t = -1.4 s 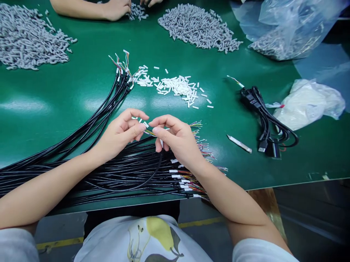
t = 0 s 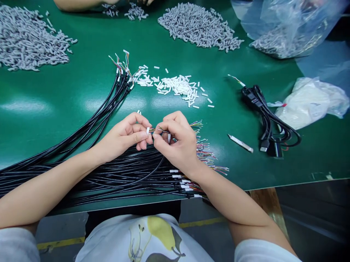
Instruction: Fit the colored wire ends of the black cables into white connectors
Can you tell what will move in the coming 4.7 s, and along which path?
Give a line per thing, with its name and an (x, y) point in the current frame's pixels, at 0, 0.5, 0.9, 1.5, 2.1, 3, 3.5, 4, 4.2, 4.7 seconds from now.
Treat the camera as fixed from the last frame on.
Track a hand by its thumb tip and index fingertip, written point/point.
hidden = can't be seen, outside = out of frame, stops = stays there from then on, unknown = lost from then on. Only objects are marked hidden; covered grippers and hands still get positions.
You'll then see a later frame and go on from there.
left hand: (153, 134)/(149, 128) (153, 136)/(147, 130) (153, 136)/(147, 131) (147, 127)/(148, 125) (147, 124)/(146, 125) (153, 132)/(152, 125) (153, 134)/(149, 128) (154, 136)/(148, 132) (153, 133)/(148, 129) (151, 133)/(147, 124)
right hand: (155, 133)/(155, 137) (151, 134)/(152, 138) (151, 134)/(152, 138) (162, 115)/(154, 123) (156, 120)/(156, 126) (156, 133)/(156, 137) (157, 134)/(156, 139) (155, 135)/(153, 141) (152, 133)/(152, 137) (151, 136)/(152, 141)

